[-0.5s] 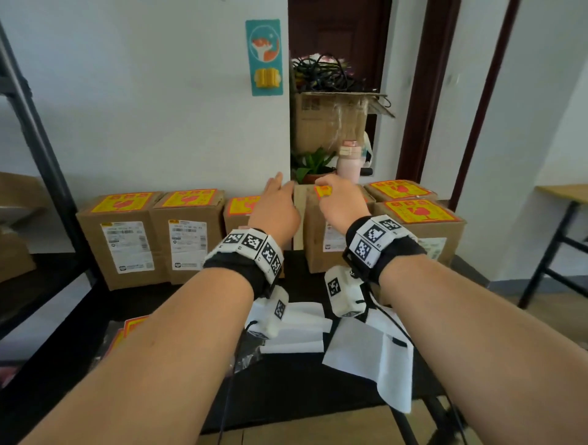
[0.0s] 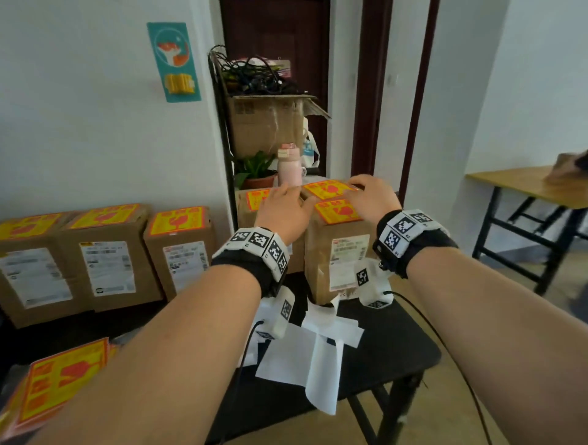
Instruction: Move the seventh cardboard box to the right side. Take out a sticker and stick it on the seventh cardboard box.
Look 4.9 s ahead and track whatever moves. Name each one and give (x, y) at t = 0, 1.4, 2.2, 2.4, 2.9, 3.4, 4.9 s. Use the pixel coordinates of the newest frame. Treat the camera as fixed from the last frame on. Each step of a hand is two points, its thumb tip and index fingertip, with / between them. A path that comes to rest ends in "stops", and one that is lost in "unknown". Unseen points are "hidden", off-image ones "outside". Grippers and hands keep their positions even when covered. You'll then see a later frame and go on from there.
yellow and red fragile stickers: (62, 378) (62, 378) (62, 378) (62, 378) (62, 378) (68, 378) (136, 358)
clear plastic bag: (135, 389) (135, 389) (135, 389) (135, 389) (135, 389) (135, 389) (81, 432)
left hand: (311, 196)/(303, 200) (299, 204)/(285, 205) (189, 221)/(196, 216) (130, 263)/(142, 262) (47, 388)/(58, 364) (43, 420)/(59, 387) (102, 344)/(107, 355)
right hand: (342, 190)/(344, 181) (311, 202)/(317, 193) (250, 198)/(243, 189) (213, 234)/(205, 228) (140, 321)/(127, 317) (101, 369)/(104, 384) (162, 340)/(170, 335)

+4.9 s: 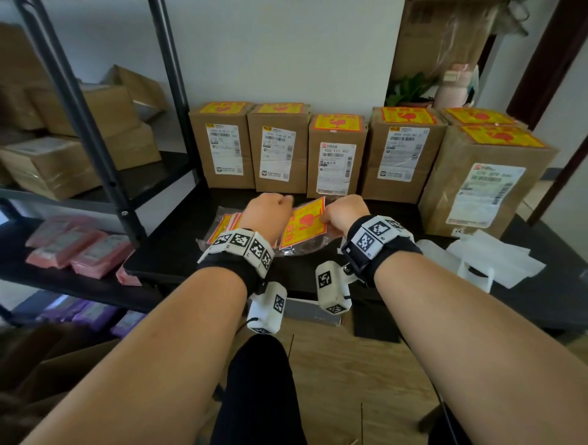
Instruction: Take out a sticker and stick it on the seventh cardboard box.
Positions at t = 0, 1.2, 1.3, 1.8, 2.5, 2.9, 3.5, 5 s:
yellow and red fragile stickers: (303, 223) (263, 228) (262, 229) (256, 227) (263, 229) (263, 242) (257, 238) (278, 190)
clear plastic bag: (299, 240) (262, 238) (263, 236) (276, 228) (272, 218) (268, 222) (260, 241) (271, 192)
left hand: (287, 203)/(285, 214) (227, 228)/(230, 226) (228, 227)/(230, 223) (262, 245)/(265, 230) (247, 237)/(249, 232) (256, 234)/(258, 235) (236, 172)/(235, 178) (255, 196)/(259, 191)
right hand: (321, 218)/(325, 217) (291, 220)/(292, 220) (287, 223)/(289, 221) (304, 188)/(300, 207) (289, 213)/(303, 227) (300, 222)/(288, 215) (284, 237)/(294, 236) (289, 172)/(293, 190)

